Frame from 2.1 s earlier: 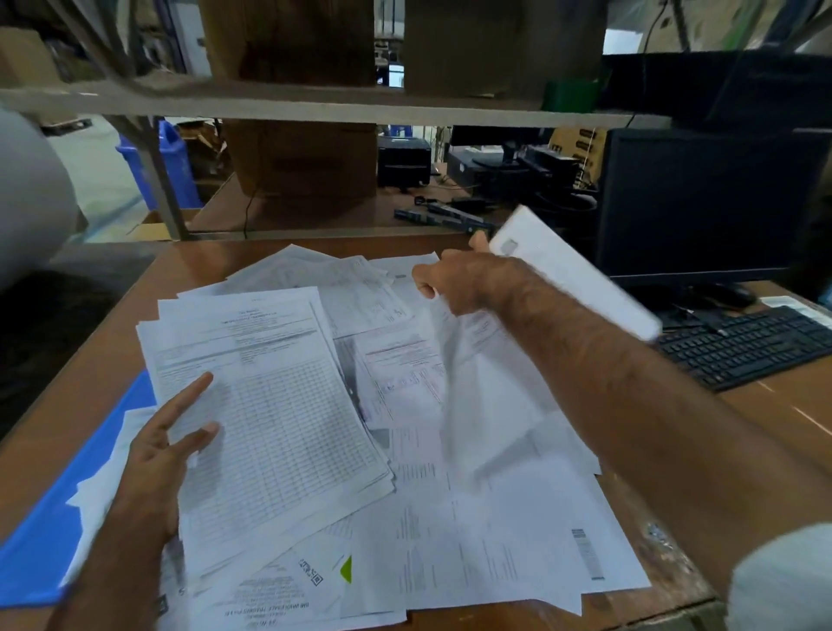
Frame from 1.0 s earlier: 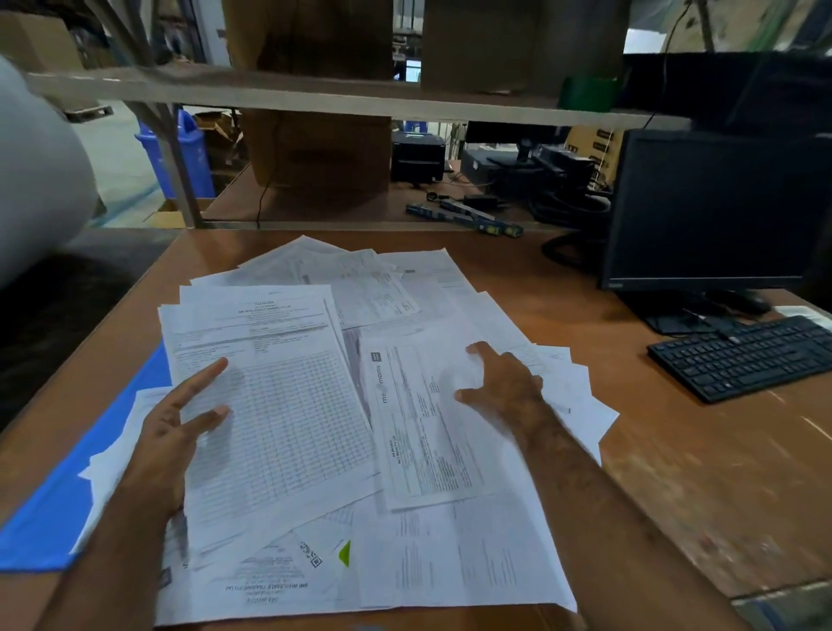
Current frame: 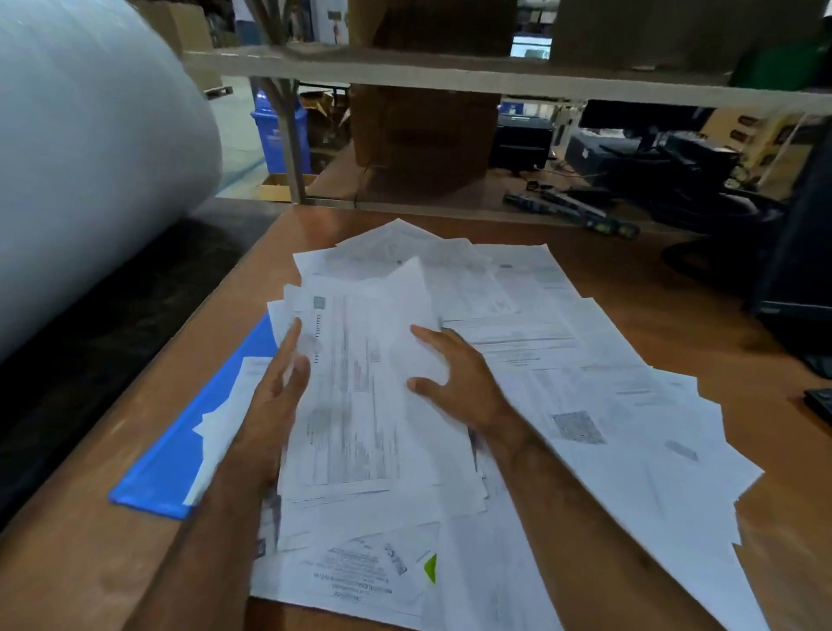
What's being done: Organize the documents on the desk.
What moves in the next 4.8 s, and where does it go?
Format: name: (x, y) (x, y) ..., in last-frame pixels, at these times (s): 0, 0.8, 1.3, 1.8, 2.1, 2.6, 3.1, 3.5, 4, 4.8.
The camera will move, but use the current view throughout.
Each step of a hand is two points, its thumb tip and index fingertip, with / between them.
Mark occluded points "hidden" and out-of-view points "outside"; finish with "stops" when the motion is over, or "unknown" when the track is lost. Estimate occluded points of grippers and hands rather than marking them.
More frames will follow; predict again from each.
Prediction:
stack of printed documents: (370, 423) (363, 399) (365, 397) (363, 397) (358, 400) (376, 415) (367, 408) (364, 403) (355, 394) (357, 396)
invoice sheet with dark logo: (377, 384) (366, 380) (362, 381) (362, 383) (355, 380) (312, 389) hidden hidden hidden hidden
white sheet with barcode: (501, 559) (592, 502) (570, 487) (567, 462) (525, 373) (409, 387) (369, 388) (365, 384) (352, 383) (355, 377)
invoice sheet with table and barcode: (449, 280) (449, 280) (449, 280) (449, 280) (449, 280) (449, 280) (449, 280) (449, 280) (451, 282) (513, 387)
stamped invoice with QR code: (526, 410) (526, 410) (526, 410) (526, 410) (526, 410) (526, 410) (565, 429) (624, 504) (588, 537) (588, 537)
left hand: (316, 358)/(305, 318) (318, 397)/(332, 360) (319, 400)/(331, 360) (319, 398)/(332, 360) (317, 400)/(334, 359) (318, 368)/(323, 331) (321, 399)/(336, 358) (318, 394)/(332, 359) (310, 388)/(323, 361) (314, 389)/(325, 356)
right hand: (409, 381)/(415, 329) (522, 435)/(562, 404) (588, 403)/(597, 379) (595, 458)/(581, 397) (584, 335)/(585, 264) (430, 379)/(465, 315) (464, 397)/(479, 367) (502, 409)/(507, 402) (478, 332)/(493, 331) (559, 409)/(545, 383)

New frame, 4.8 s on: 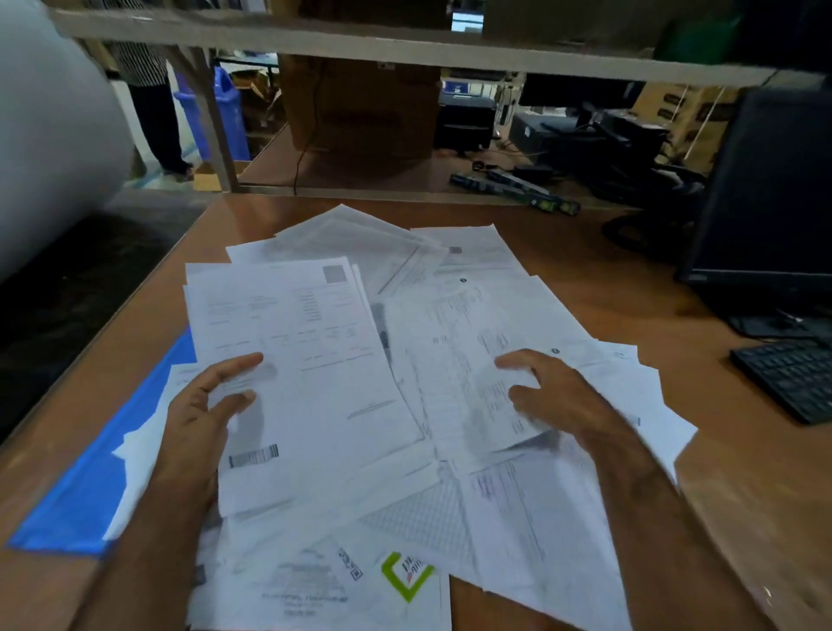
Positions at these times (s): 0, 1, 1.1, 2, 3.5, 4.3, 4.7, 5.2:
invoice sheet with table and barcode: (468, 371) (481, 295) (470, 309) (460, 387) (311, 381) (299, 384) stops
sheet with printed grid: hidden hidden hidden hidden hidden (486, 400) (502, 382) (564, 404)
stamped invoice with QR code: (546, 520) (546, 520) (546, 520) (546, 520) (557, 529) (573, 512) stops
right hand: (512, 390)/(497, 365) (533, 324)/(542, 261) (516, 338)/(526, 269) (517, 335)/(496, 335) (451, 416)/(463, 371) (524, 400)/(584, 379) (574, 391)/(585, 359) (657, 296)/(615, 303)

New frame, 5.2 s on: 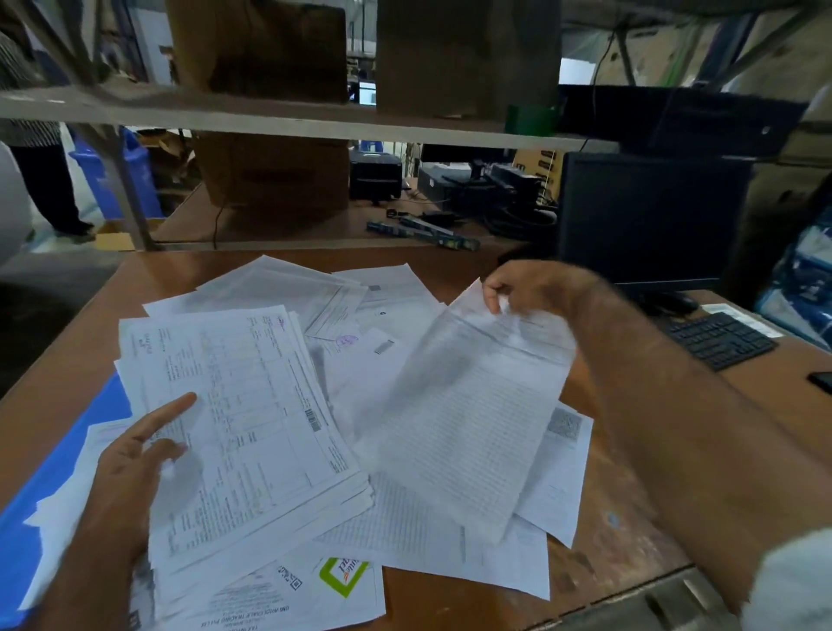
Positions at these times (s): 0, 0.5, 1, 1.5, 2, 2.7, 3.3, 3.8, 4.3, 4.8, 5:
stack of printed documents: (234, 442) (239, 442) (243, 437) (231, 437) (228, 438) (219, 460) (256, 442) (250, 435) (247, 438) (240, 441) (239, 445)
invoice sheet with table and barcode: (234, 427) (235, 430) (240, 426) (231, 428) (227, 429) (195, 444) hidden hidden hidden hidden hidden
sheet with printed grid: (468, 403) (430, 405) (414, 469) (398, 459) (373, 425) (319, 434) (261, 434) (250, 428) (250, 429) (244, 433) (243, 436)
stamped invoice with QR code: (553, 468) (553, 468) (553, 468) (553, 468) (553, 468) (553, 468) (553, 468) (472, 483) (458, 403) (377, 418) (368, 428)
right hand: (523, 308)/(493, 316) (386, 373)/(409, 345) (402, 445)/(406, 411) (443, 403)/(431, 389) (396, 396)/(402, 353) (340, 399)/(338, 354) (289, 433)/(295, 385) (427, 452)/(435, 396) (474, 349)/(467, 358) (354, 430)/(370, 398) (382, 405)/(403, 375)

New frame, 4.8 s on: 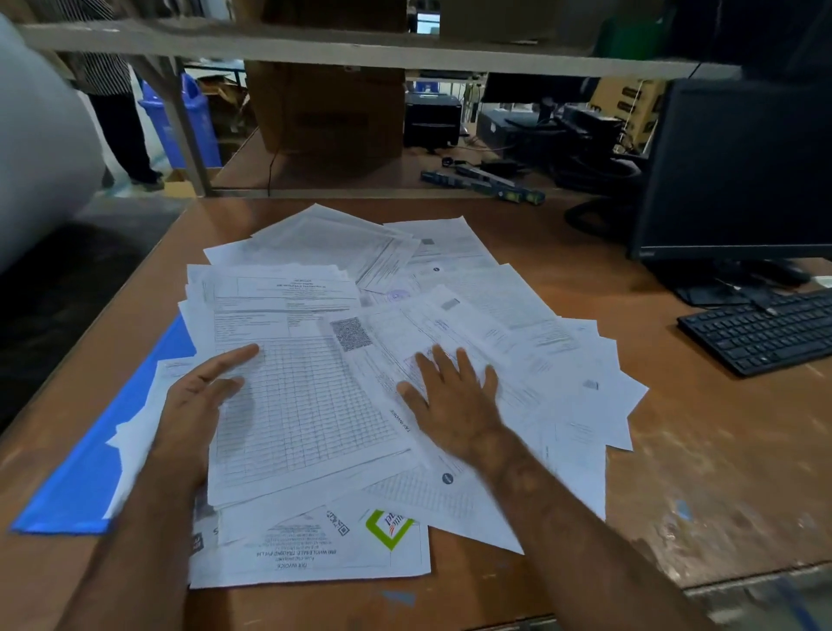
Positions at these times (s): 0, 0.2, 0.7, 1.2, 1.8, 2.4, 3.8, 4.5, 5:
stack of printed documents: (293, 388) (291, 391) (284, 386) (307, 391) (302, 392) (292, 386) (298, 385) (260, 388) (306, 395)
stamped invoice with QR code: (429, 377) (419, 387) (415, 337) (295, 367) (297, 381) (293, 378) (291, 377) (238, 382) hidden
white sheet with barcode: (474, 319) (474, 319) (474, 319) (474, 319) (454, 367) (497, 394) (488, 366) (372, 311) (296, 376)
left hand: (242, 383)/(259, 351) (242, 382)/(259, 350) (240, 384)/(255, 347) (244, 352)/(238, 318) (246, 388)/(263, 353) (243, 387)/(254, 348) (243, 389)/(257, 348) (241, 396)/(260, 356) (251, 373)/(238, 324)
right hand: (403, 386)/(420, 356) (433, 364)/(455, 334) (467, 316)/(451, 300) (371, 387)/(361, 327) (437, 365)/(461, 335) (433, 397)/(446, 354) (521, 294)/(512, 274) (418, 271)/(408, 230) (331, 366)/(333, 311)

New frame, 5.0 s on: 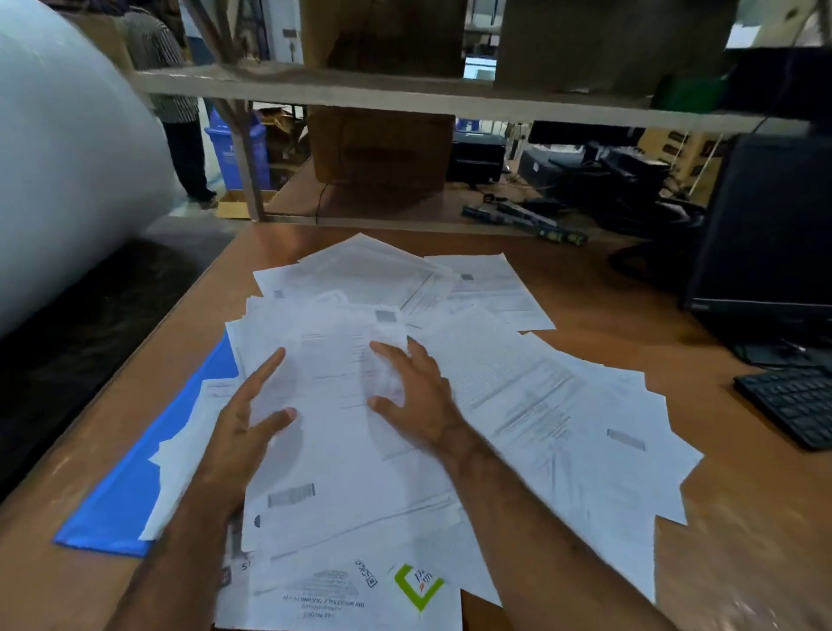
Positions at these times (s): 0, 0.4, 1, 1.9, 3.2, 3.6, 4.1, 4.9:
stack of printed documents: (345, 429) (339, 426) (335, 426) (330, 423) (339, 423) (336, 426) (339, 425) (326, 422)
white sheet with barcode: (354, 423) (342, 418) (338, 423) (331, 419) hidden hidden hidden hidden
sheet with printed grid: (501, 384) (522, 396) (504, 443) (504, 457) (341, 414) (339, 411) (342, 411) (331, 414)
stamped invoice with QR code: hidden (475, 365) (475, 365) (475, 365) (494, 374) (523, 405) (557, 354) (488, 470)
left hand: (294, 402)/(287, 353) (286, 411)/(306, 382) stops
right hand: (371, 401)/(376, 345) (481, 419)/(497, 395) (511, 419)/(534, 420) (515, 408)/(515, 387) (462, 412)/(472, 395) (506, 410)/(557, 381) (554, 327)/(564, 306) (433, 424)/(462, 361)

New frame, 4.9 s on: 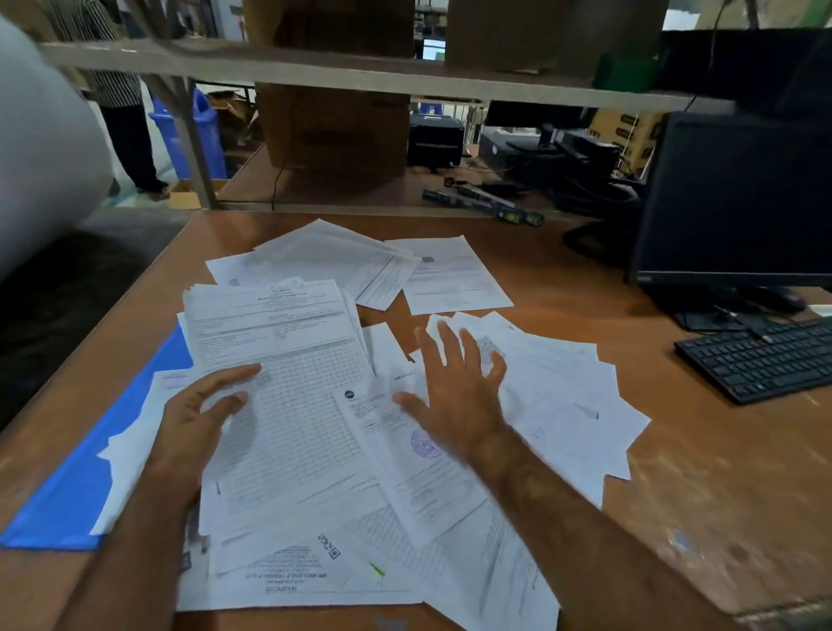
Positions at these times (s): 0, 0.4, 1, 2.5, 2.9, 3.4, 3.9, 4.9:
stack of printed documents: (283, 406) (278, 407) (275, 409) (302, 415) (288, 403) (287, 406) (288, 402) (288, 409)
stamped invoice with QR code: (435, 436) (418, 449) (424, 438) (301, 406) (289, 392) stops
sheet with printed grid: (481, 566) (481, 566) (481, 566) (466, 531) (487, 475) (468, 414) (510, 419) (491, 418)
right hand: (392, 401)/(419, 339) (386, 481)/(363, 427) (422, 408)/(451, 358) (444, 461)/(458, 394) (483, 394)/(492, 370) (517, 376)/(514, 364) (545, 345)/(511, 346) (482, 391)/(526, 352)

